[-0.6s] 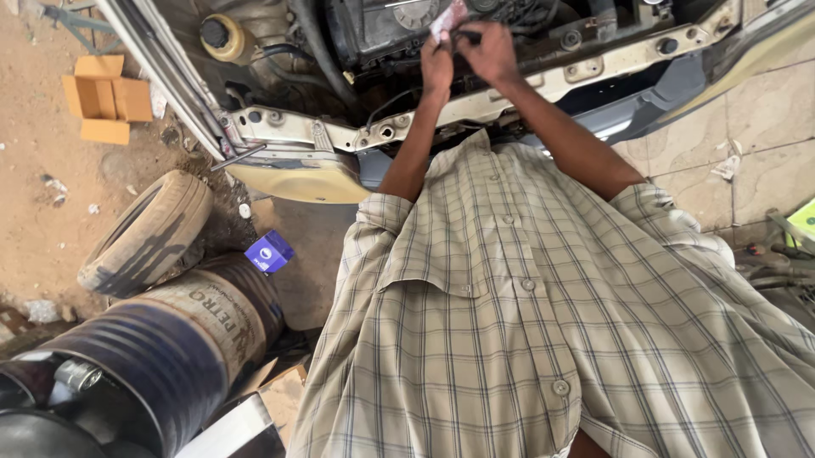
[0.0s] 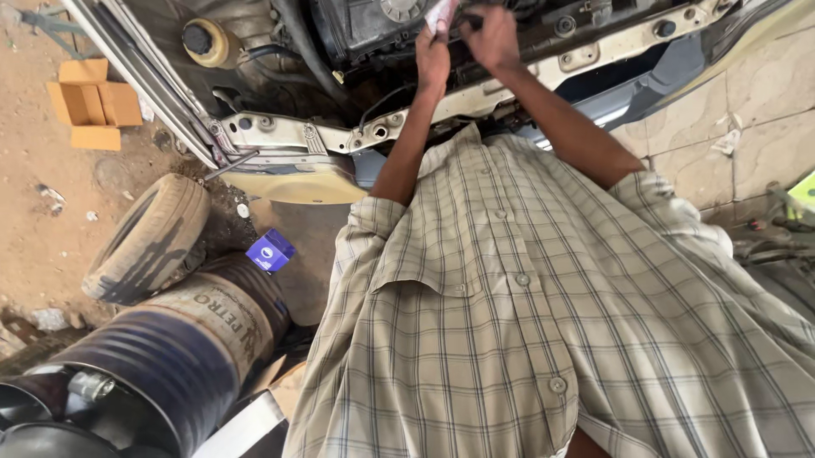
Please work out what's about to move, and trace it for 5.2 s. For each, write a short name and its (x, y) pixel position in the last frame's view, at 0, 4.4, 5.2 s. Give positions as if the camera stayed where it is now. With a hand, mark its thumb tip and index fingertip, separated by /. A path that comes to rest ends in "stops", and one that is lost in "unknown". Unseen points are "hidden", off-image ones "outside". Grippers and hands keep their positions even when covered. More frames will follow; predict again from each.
pink and white packet: (441, 14) (431, 54) (427, 24)
small dark engine part: (470, 20) (455, 47) hidden
left hand: (444, 3)/outside (432, 36)/(427, 9) (437, 19)/(442, 1)
right hand: (463, 21)/(466, 9) (465, 52)/(454, 41) (458, 32)/(458, 40)

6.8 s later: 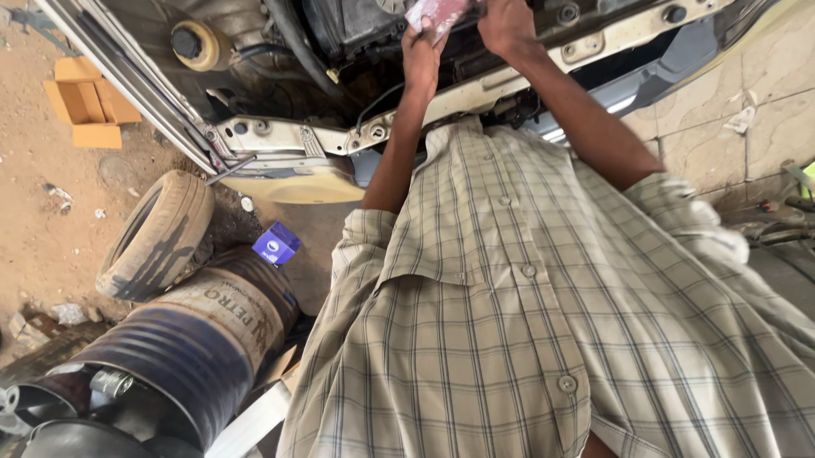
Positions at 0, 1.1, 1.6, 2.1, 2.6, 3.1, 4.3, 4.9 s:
pink and white packet: (438, 13) (444, 16) (439, 20) (447, 22) (453, 42) (447, 46) (449, 40) (446, 28)
left hand: outside (446, 1)/outside (438, 11)/outside (453, 10)/outside (451, 44)/(455, 40) (457, 45)/(457, 44) (463, 37)/(466, 34) (460, 18)/(473, 24)
right hand: (489, 8)/(495, 2) (470, 26)/(475, 26) (469, 22)/(478, 23) (466, 29)/(470, 27) (472, 35)/(478, 40) (467, 47)/(468, 48) (463, 42)/(468, 32) (462, 34)/(470, 25)

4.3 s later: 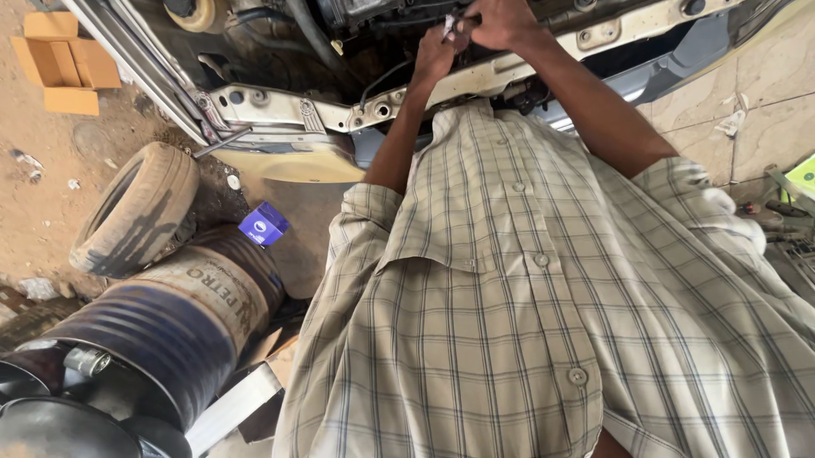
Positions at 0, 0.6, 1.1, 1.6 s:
left hand: (464, 24)/(467, 21) (462, 3)/(474, 11) stops
right hand: (462, 31)/(467, 21) (462, 23)/(470, 13) (464, 8)/(475, 5) (471, 26)/(476, 25)

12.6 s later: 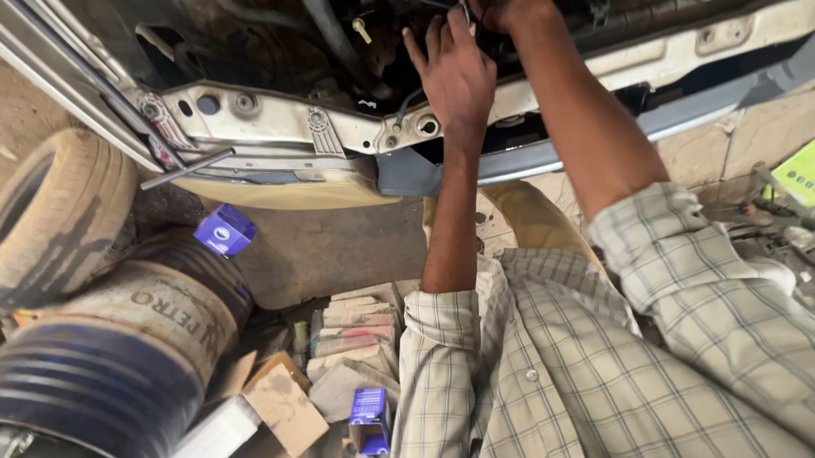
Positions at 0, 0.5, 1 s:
pink and white packet: (465, 11) outside outside

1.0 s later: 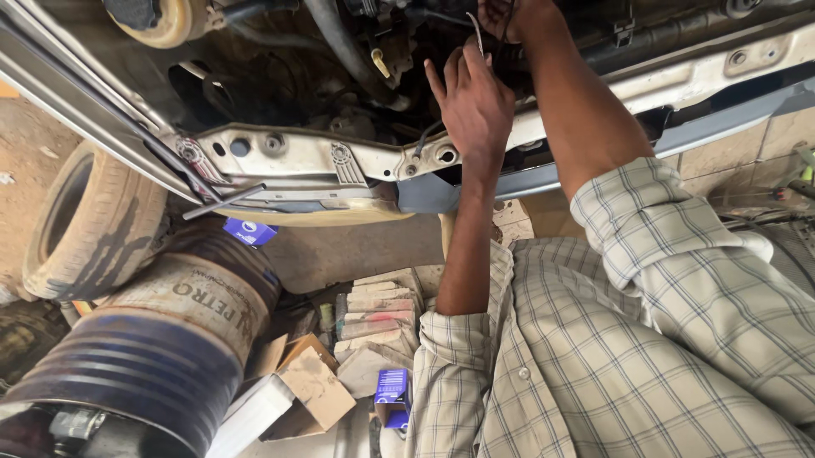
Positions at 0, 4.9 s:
pink and white packet: (476, 32) (486, 48)
left hand: (485, 67)/(472, 41) (493, 87)/(484, 68)

